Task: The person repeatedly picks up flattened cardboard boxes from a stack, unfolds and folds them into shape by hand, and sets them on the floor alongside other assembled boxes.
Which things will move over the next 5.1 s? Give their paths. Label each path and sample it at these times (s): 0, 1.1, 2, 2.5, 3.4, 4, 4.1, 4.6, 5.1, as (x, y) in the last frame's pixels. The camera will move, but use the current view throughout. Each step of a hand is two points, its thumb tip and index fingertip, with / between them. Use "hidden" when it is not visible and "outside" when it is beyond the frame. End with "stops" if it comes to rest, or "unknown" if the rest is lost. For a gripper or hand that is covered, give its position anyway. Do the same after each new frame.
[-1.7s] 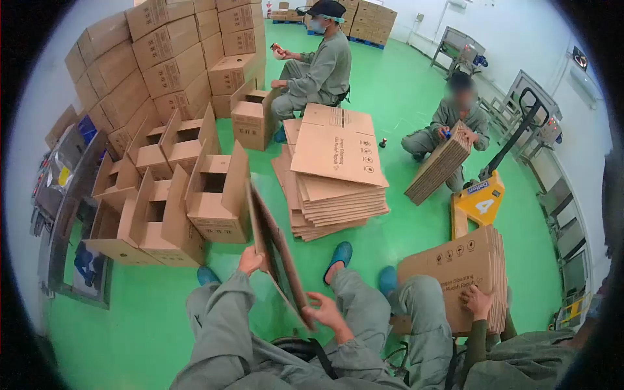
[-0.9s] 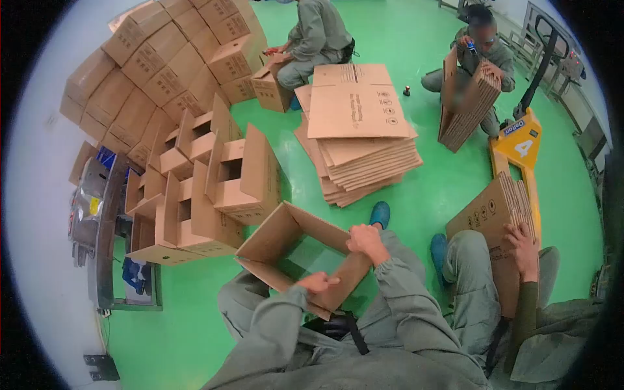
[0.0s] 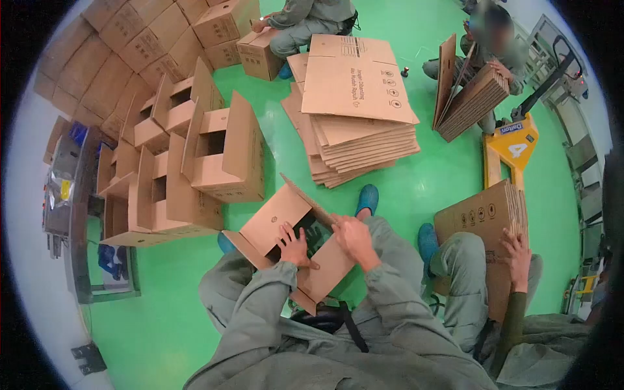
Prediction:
brown cardboard box: (293, 244) (292, 238) (248, 181) (219, 185) stops
brown cardboard box: (356, 78) (356, 78) (356, 78) (351, 78) (302, 190) (287, 203) (289, 201) (320, 209) (309, 228)
left hand: (318, 268)/(297, 229) (328, 274)/(316, 253) (232, 224)/(246, 202) (199, 209)/(200, 192) (255, 242)/(252, 212) (303, 229)/(288, 226) (298, 211)/(285, 209) (295, 266)/(288, 251) (344, 283)/(331, 281)
right hand: (333, 229)/(335, 218) (524, 239)/(513, 227) (344, 142)/(348, 124) (364, 117)/(364, 104) (359, 294)/(364, 273) (307, 278)/(316, 256) (315, 275)/(322, 256) (373, 226)/(374, 218) (359, 223)/(356, 208)

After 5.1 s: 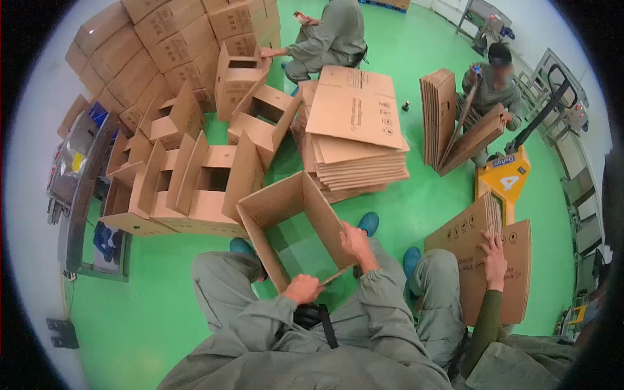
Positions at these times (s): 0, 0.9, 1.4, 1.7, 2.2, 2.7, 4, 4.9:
brown cardboard box: (218, 187) (218, 187) (218, 187) (218, 187) (218, 187) (211, 187) (208, 144) (208, 144)
brown cardboard box: (297, 234) (294, 241) (288, 245) (297, 239) (297, 242) (304, 243) (259, 223) (193, 214)
left hand: (324, 287)/(312, 285) (314, 265)/(302, 225) (274, 235)/(250, 217) (310, 228)/(291, 211) (315, 272)/(304, 245) (227, 218)/(231, 223) (251, 264)/(236, 261) (204, 274)/(189, 260)
right hand: (343, 232)/(342, 219) (340, 244)/(339, 228) (296, 258)/(311, 239) (308, 249)/(313, 240) (320, 250)/(318, 241) (342, 260)/(355, 260) (290, 252)/(297, 241) (272, 236)/(272, 238)

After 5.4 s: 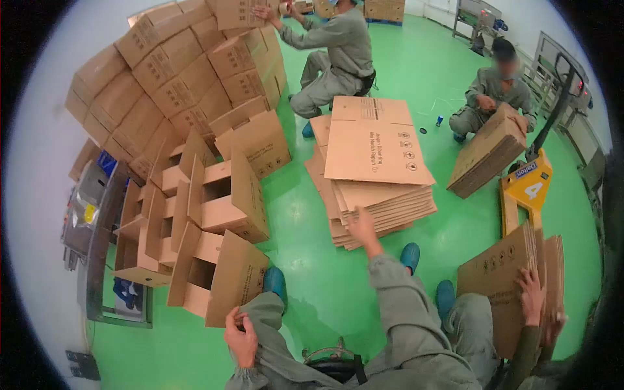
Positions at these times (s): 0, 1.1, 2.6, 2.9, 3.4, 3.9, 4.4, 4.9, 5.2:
brown cardboard box: (375, 140) (346, 249) (342, 261) (333, 273) (343, 261) (332, 267) (316, 283) (320, 292) (323, 298)
left hand: (244, 318)/(237, 310) (288, 272)/(294, 264) (329, 258)/(317, 253) (310, 277)/(300, 268) (331, 266)/(318, 256) (318, 286)/(301, 270) (350, 341)/(341, 336) (348, 314)/(333, 306) (332, 278)/(306, 244)
right hand: (349, 217)/(356, 207) (353, 347)/(354, 330) (356, 309)/(367, 297) (366, 301)/(375, 289) (365, 303)/(372, 286) (372, 293)/(376, 285) (351, 265)/(358, 265) (358, 275)/(364, 272) (357, 275)/(363, 273)

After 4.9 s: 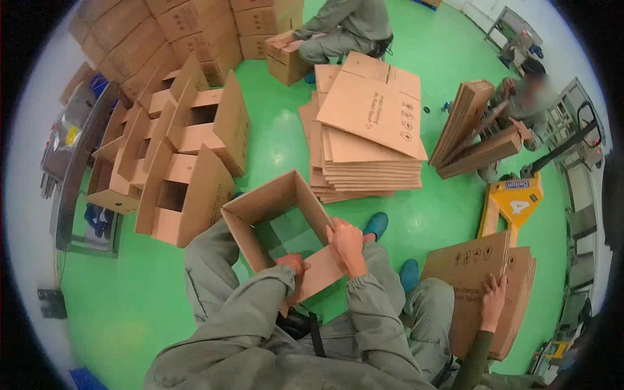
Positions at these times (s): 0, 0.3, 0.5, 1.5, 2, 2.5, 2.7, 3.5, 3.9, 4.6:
brown cardboard box: (286, 237) (289, 244) (285, 242) (291, 230) (272, 185) (282, 59) stops
brown cardboard box: (373, 103) (373, 103) (373, 103) (373, 103) (373, 103) (368, 101) (366, 104) (244, 206) (273, 217) (301, 196)
left hand: (310, 267)/(297, 256) (301, 224)/(281, 184) (310, 269)/(296, 223) (300, 219)/(283, 200) (291, 250)/(294, 222) (276, 168)/(271, 144) (268, 202)/(260, 184) (239, 232)/(233, 208) (276, 213)/(268, 206) (309, 201)/(296, 191)
right hand: (328, 227)/(335, 226) (327, 227)/(334, 227) (326, 228)/(333, 228) (325, 242)/(334, 234) (309, 209)/(318, 207) (376, 142)/(379, 127) (374, 144)/(375, 130) (273, 304)/(281, 275) (272, 276)/(289, 255) (328, 252)/(341, 243)

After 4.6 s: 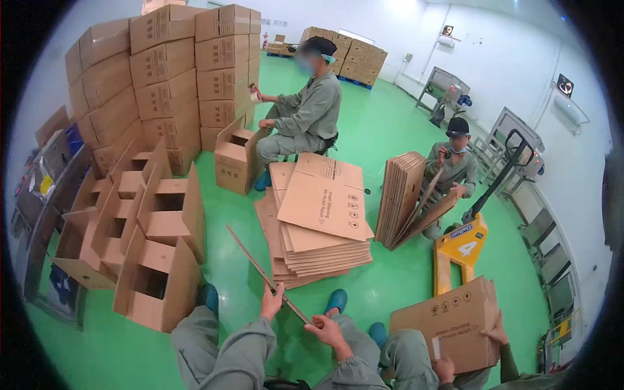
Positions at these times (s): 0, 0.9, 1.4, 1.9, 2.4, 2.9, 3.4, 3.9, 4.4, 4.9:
brown cardboard box: (275, 283) (277, 311) (265, 318) (265, 316) (255, 322) (266, 303) (258, 300) (221, 191) stops
brown cardboard box: (325, 195) (325, 195) (325, 195) (325, 195) (325, 195) (325, 195) (325, 195) (320, 200) (319, 215) (276, 279)
left hand: (281, 287)/(267, 279) (284, 360)/(270, 342) (283, 344)/(270, 348) (262, 281)/(243, 250) (262, 339)/(258, 312) (268, 301)/(242, 293) (291, 346)/(279, 327) (241, 266)/(236, 243) (240, 274)/(234, 265) (244, 287)/(246, 280)
right hand: (306, 327)/(314, 318) (313, 307)/(314, 306) (303, 312)/(305, 307) (296, 308)/(299, 304) (275, 324)/(276, 310) (281, 322)/(287, 311) (296, 334)/(314, 337) (312, 235)/(316, 222) (319, 255)/(317, 247) (307, 361)/(308, 339)

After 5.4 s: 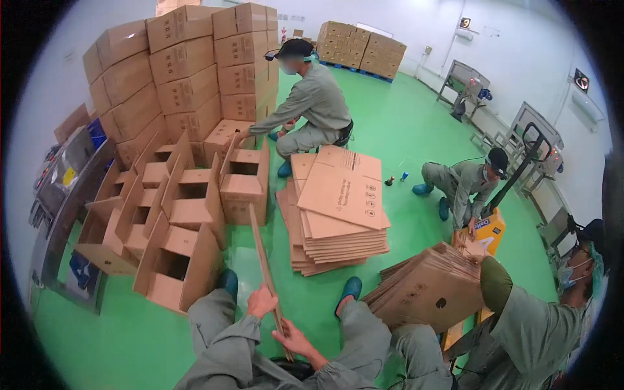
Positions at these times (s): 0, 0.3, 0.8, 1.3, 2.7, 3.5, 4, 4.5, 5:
brown cardboard box: (270, 281) (285, 281) (279, 281) (280, 283) (277, 297) (282, 287) (275, 265) (246, 187) (246, 187)
brown cardboard box: (343, 187) (343, 187) (343, 187) (343, 187) (343, 187) (343, 187) (343, 187) (337, 197) (320, 243)
left hand: (273, 295)/(260, 281) (277, 271)/(263, 265) (275, 252)/(266, 249) (251, 306)/(243, 293) (297, 317)/(286, 285) (287, 286)/(263, 272) (292, 321)/(290, 297) (252, 237)/(247, 220) (286, 287)/(287, 286)
right hand: (273, 333)/(283, 320) (298, 329)/(300, 320) (287, 332)/(290, 324) (324, 298)/(329, 293) (318, 297)/(319, 289) (293, 307)/(295, 299) (308, 251)/(310, 251) (325, 233)/(338, 219) (321, 311)/(330, 303)

